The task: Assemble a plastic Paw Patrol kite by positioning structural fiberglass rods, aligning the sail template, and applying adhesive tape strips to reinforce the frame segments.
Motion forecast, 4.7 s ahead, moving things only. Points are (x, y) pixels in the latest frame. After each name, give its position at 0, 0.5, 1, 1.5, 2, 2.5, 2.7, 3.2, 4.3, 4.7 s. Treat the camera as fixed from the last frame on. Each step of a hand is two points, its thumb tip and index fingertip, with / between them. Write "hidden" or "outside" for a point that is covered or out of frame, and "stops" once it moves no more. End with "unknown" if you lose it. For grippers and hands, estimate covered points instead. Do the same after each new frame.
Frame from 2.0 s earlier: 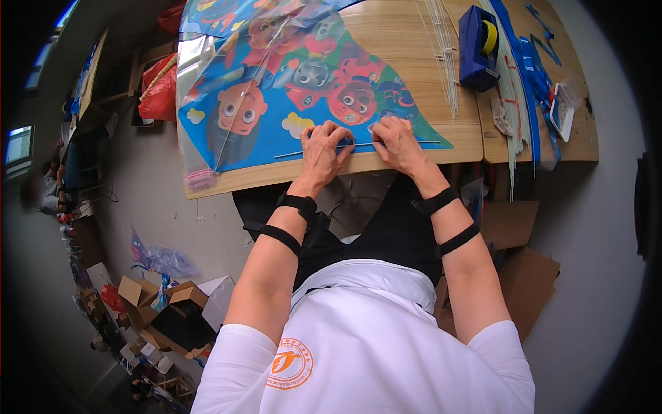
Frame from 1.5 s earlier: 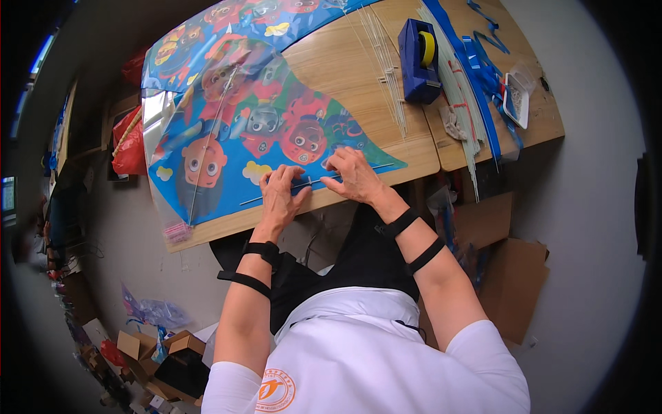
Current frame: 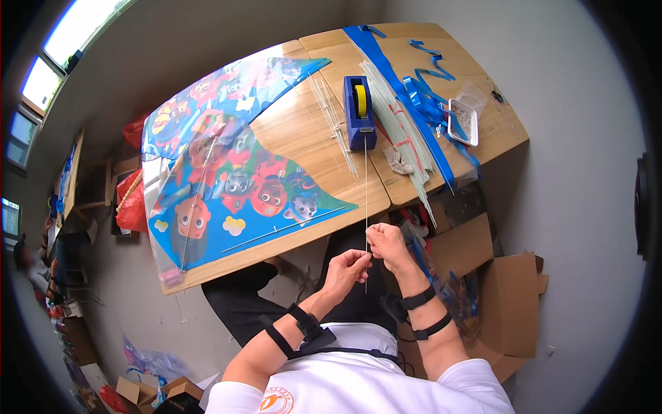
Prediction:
thin white fiberglass rod: (366, 212) (369, 210) (374, 210) (378, 210) (380, 213) (338, 190) (329, 140) hidden hidden hidden
long clear tape strip: hidden hidden hidden (380, 179) (381, 220) (380, 225) (377, 223) (376, 223) (327, 241) (282, 302)
left hand: (368, 254)/(371, 257) (374, 254)/(374, 257) (378, 253)/(378, 256) (382, 248)/(382, 251) (387, 244)/(387, 247) (346, 211)/(343, 214) (354, 164)/(338, 163) (374, 143)/(363, 150) (253, 181)/(252, 179) (198, 303)/(195, 301)
right hand: (367, 231)/(365, 235) (379, 128)/(379, 132) (367, 123)/(374, 128) (385, 208)/(394, 203) (389, 302)/(394, 294) (399, 306)/(399, 304) (395, 308)/(395, 306) (386, 314)/(388, 310) (401, 300)/(401, 298) (372, 292)/(373, 289)

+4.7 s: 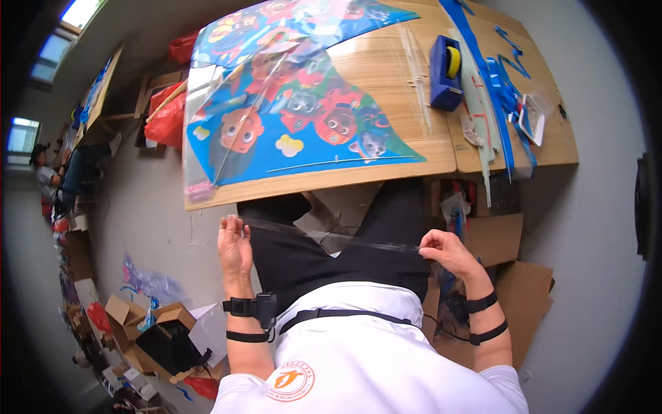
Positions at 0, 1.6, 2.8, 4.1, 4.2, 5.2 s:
long clear tape strip: (329, 238) (340, 231) (339, 169) (335, 164) (333, 164) (343, 167)
left hand: (229, 220)/(226, 217) (256, 228)/(253, 224) (239, 171)/(239, 168) (235, 167)/(235, 163) (236, 167)/(235, 164) (254, 171)/(254, 172)
right hand: (421, 252)/(423, 250) (435, 228)/(436, 225) (430, 155)/(438, 149) (427, 152)/(433, 148) (426, 152)/(433, 148) (429, 159)/(436, 153)

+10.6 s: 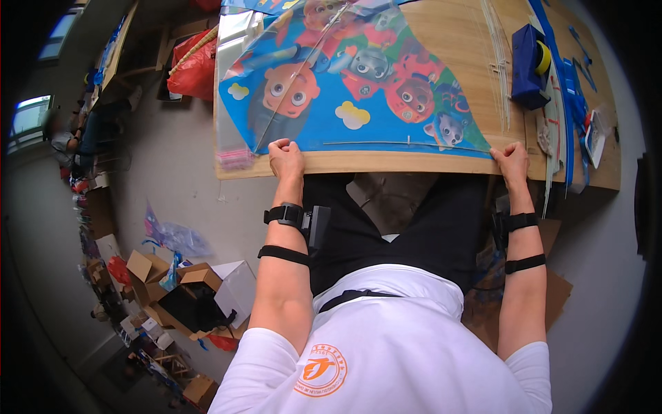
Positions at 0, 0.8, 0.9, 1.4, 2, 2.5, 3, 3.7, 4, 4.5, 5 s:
short clear tape piece: hidden hidden hidden hidden hidden hidden hidden (533, 87) (529, 102) (514, 120) (424, 133)
left hand: (300, 138)/(289, 141) (337, 165)/(312, 134) (341, 167)/(315, 134) (390, 175)/(374, 127) (350, 175)/(330, 127) (318, 181)/(305, 117) (486, 140)/(495, 130) (519, 121)/(527, 107) (513, 123)/(520, 109) (514, 131)/(512, 126) (386, 178)/(400, 153)
right hand: (492, 150)/(506, 153) (465, 169)/(486, 138) (464, 171)/(490, 142) (383, 171)/(394, 126) (448, 176)/(470, 136) (453, 165)/(482, 131) (539, 89)/(536, 93) (533, 88)/(533, 96) (532, 101)/(534, 112) (519, 120)/(521, 126) (429, 137)/(428, 141)

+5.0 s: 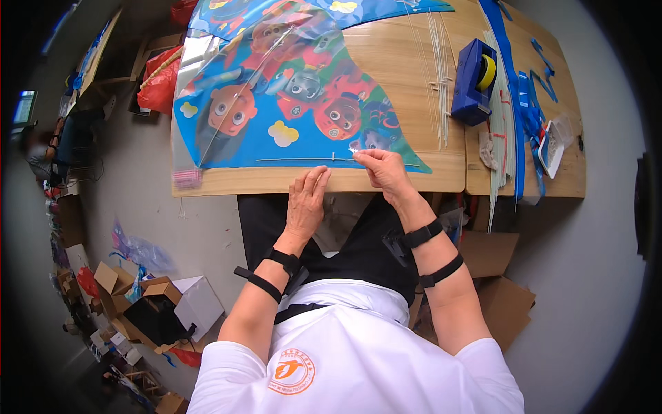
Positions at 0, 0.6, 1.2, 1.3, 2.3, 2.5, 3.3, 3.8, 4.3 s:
left hand: (318, 196)/(330, 171) (323, 191)/(335, 171) (324, 190)/(337, 164) (324, 190)/(338, 164) (323, 188)/(333, 167) (323, 189)/(333, 168) (323, 189)/(338, 165) stops

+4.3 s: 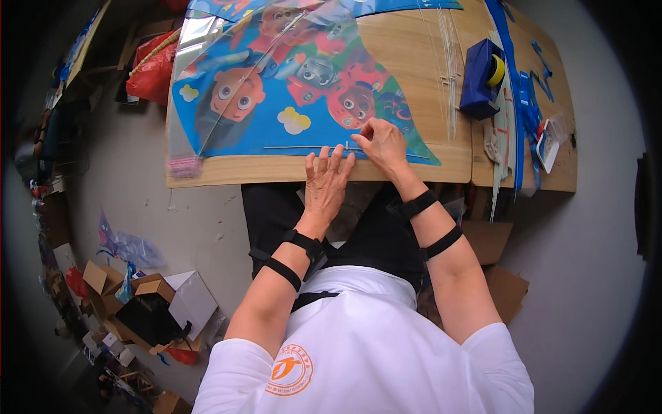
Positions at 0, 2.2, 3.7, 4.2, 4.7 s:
short clear tape piece: hidden (475, 111) (340, 142) stops
left hand: (335, 175)/(352, 154) (454, 127)/(458, 118) (322, 180)/(330, 157) (321, 181)/(332, 158) (322, 178)/(335, 151)
right hand: (355, 137)/(366, 134) (477, 114)/(476, 118) (342, 143)/(342, 146) stops

